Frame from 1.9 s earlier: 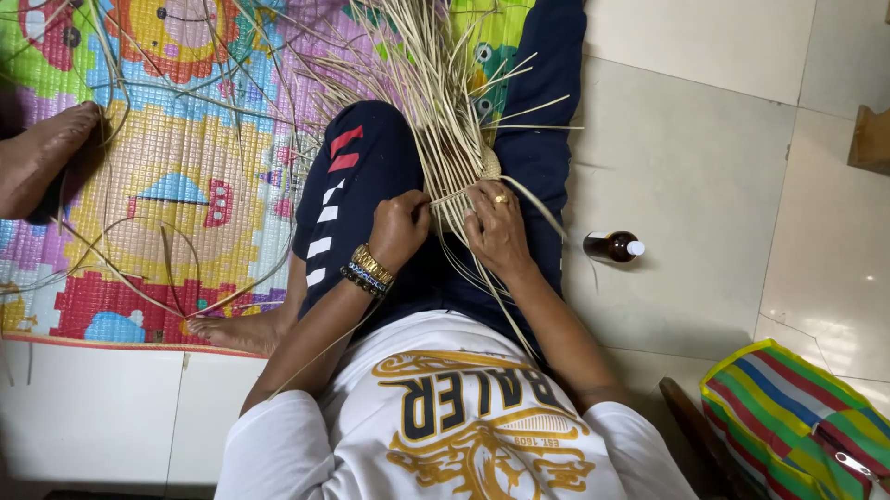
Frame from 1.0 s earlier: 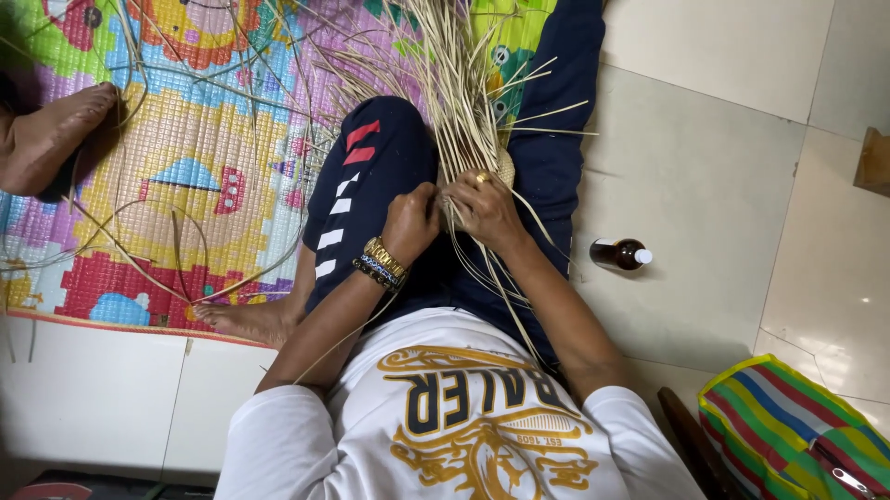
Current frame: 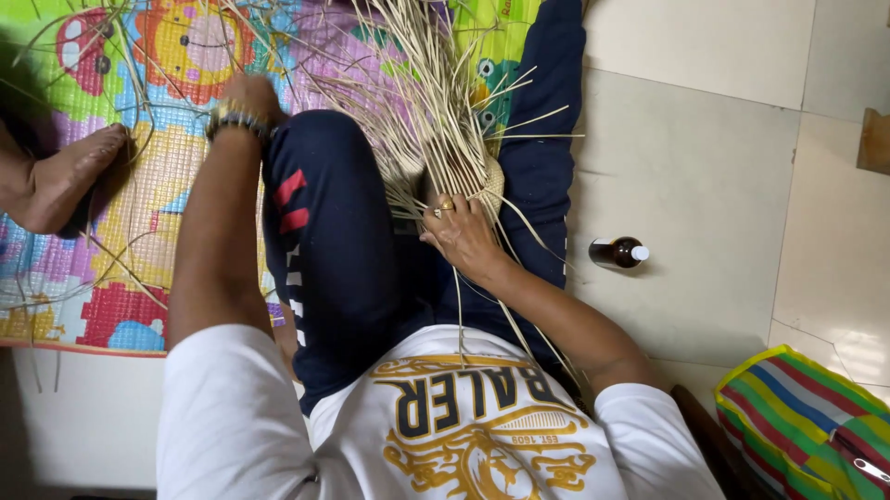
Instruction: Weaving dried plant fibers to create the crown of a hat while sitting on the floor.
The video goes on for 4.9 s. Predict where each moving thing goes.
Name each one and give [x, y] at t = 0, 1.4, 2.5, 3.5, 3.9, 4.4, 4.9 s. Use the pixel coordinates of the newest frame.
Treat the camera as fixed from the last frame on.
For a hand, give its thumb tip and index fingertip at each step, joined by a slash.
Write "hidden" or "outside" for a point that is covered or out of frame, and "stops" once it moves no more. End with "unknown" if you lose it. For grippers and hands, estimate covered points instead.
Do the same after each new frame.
left hand: [288, 122]/[261, 110] [428, 213]/[428, 204] [429, 213]/[427, 203] [433, 212]/[437, 206] [433, 209]/[426, 170] [437, 213]/[440, 203] [437, 206]/[435, 155]
right hand: [425, 234]/[431, 212] [434, 219]/[430, 213] [445, 199]/[433, 197] [446, 220]/[444, 218] [447, 220]/[445, 215] [447, 204]/[452, 199] [448, 207]/[450, 202]

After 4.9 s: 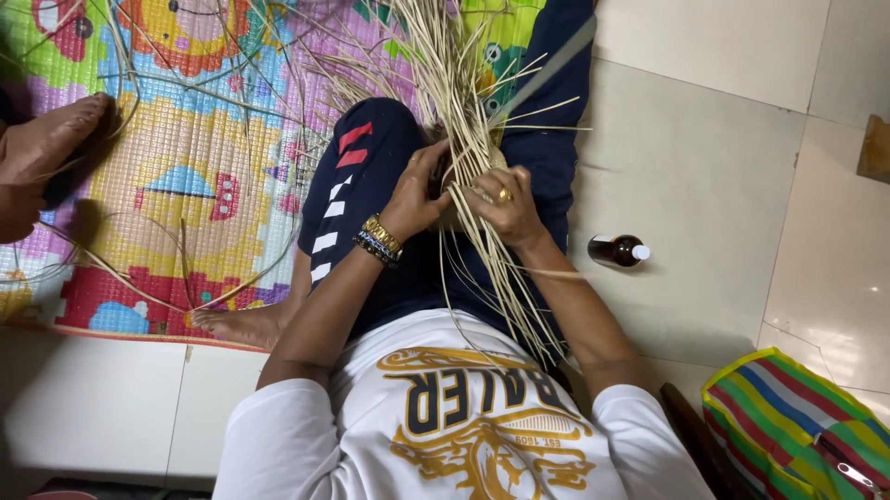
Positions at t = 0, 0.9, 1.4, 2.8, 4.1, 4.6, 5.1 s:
left hand: [448, 194]/[450, 141] [460, 194]/[439, 161] [458, 194]/[455, 156] [477, 199]/[465, 185] [478, 197]/[463, 167] [478, 191]/[464, 173] [466, 191]/[454, 136]
right hand: [460, 196]/[463, 191] [460, 216]/[461, 205] [456, 186]/[460, 184] [477, 203]/[477, 199] [473, 214]/[477, 203] [472, 178]/[475, 166] [480, 203]/[487, 182]

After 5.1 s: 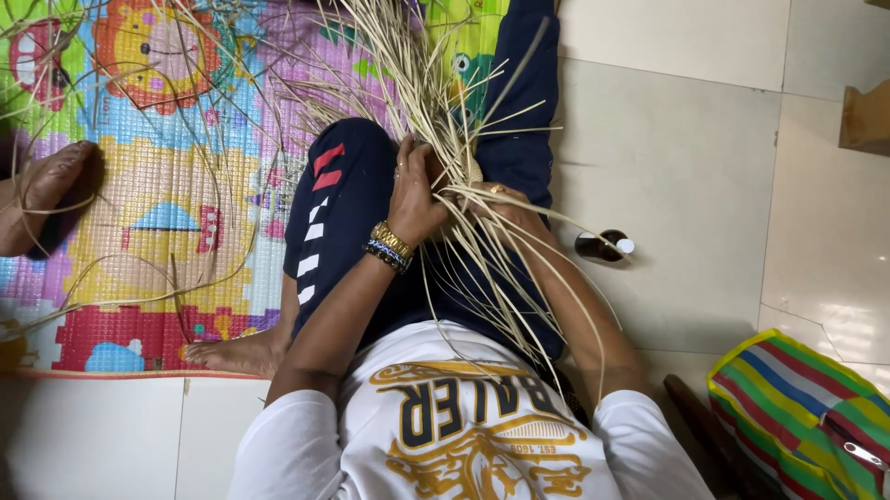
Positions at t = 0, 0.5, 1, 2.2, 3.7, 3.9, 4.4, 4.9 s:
left hand: [449, 199]/[431, 146] [456, 196]/[454, 181] [452, 196]/[449, 173] [437, 118]/[425, 110] [377, 122]/[351, 124] [458, 205]/[458, 207] [472, 193]/[445, 206] [425, 214]/[426, 210]
right hand: [464, 210]/[469, 188] [476, 172]/[467, 169] [471, 175]/[466, 177] [522, 329]/[517, 319] [472, 187]/[470, 185] [472, 184]/[476, 188] [351, 259]/[361, 265] [457, 213]/[469, 186]

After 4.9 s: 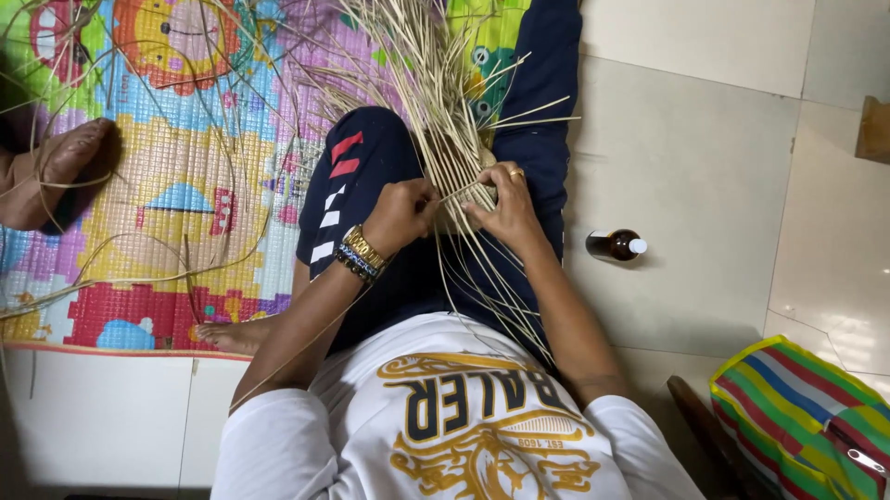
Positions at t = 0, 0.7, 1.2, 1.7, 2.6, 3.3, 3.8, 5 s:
left hand: [435, 205]/[436, 202] [428, 205]/[429, 197] [430, 204]/[432, 199] [344, 75]/[329, 84] [304, 155]/[299, 157] [436, 200]/[435, 178] [440, 197]/[435, 183] [444, 189]/[435, 160]
right hand: [465, 207]/[480, 180] [467, 209]/[471, 193] [442, 200]/[440, 200] [449, 203]/[441, 201] [509, 183]/[487, 168] [446, 198]/[441, 198] [448, 215]/[446, 208] [450, 208]/[447, 205]

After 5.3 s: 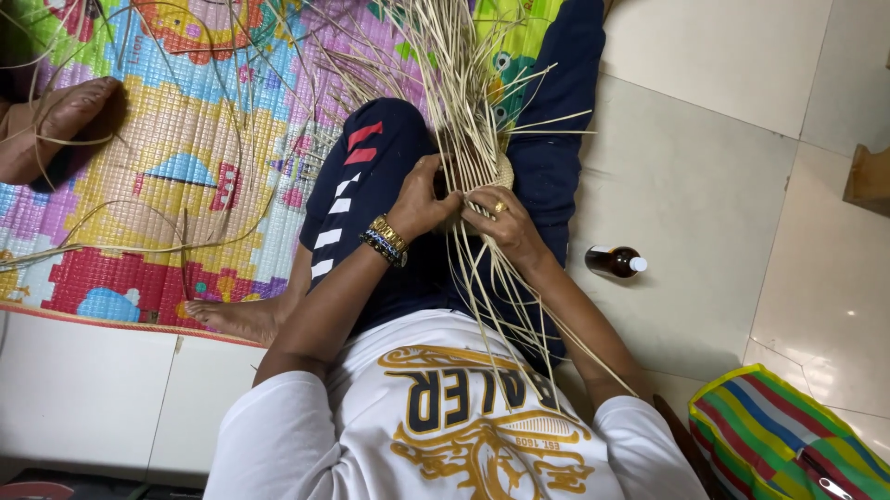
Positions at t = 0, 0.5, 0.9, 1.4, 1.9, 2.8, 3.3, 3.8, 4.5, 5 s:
left hand: [459, 195]/[450, 157] [460, 197]/[464, 180] [458, 193]/[457, 145] [463, 188]/[466, 178] [463, 196]/[465, 179] [469, 194]/[476, 179] [472, 197]/[480, 175] [481, 190]/[468, 139] [484, 188]/[479, 167] [483, 201]/[488, 176]
right hand: [464, 218]/[460, 209] [463, 190]/[469, 183] [470, 193]/[467, 188] [466, 208]/[466, 203] [470, 187]/[472, 175] [478, 186]/[485, 172] [482, 203]/[479, 186] [494, 227]/[485, 197] [487, 211]/[489, 207] [490, 182]/[493, 170]

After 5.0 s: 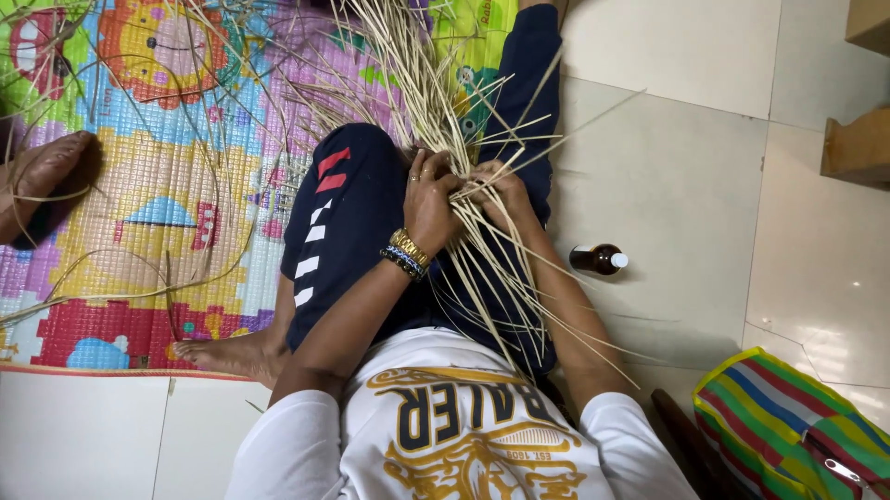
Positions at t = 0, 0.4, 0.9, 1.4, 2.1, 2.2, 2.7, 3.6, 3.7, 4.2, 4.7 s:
partly woven straw hat crown: [459, 176] [461, 181] [459, 178] [452, 189] [448, 191] [443, 192] [443, 188] [454, 194] [455, 193] [442, 188] [441, 184]
left hand: [459, 210]/[461, 186] [465, 203]/[459, 187] [454, 192]/[454, 183] [444, 153]/[442, 149] [444, 205]/[417, 190] [439, 204]/[414, 193] [432, 209]/[416, 201] [458, 206]/[448, 216] [453, 192]/[442, 207] [419, 215]/[418, 211] [416, 211]/[417, 210]
right hand: [464, 191]/[465, 180] [466, 222]/[470, 214] [476, 194]/[476, 190] [465, 252]/[458, 241] [476, 198]/[478, 194] [461, 189]/[467, 190] [470, 190]/[480, 196] [310, 296]/[316, 289] [302, 331]/[312, 316] [442, 214]/[466, 191] [442, 214]/[452, 201]

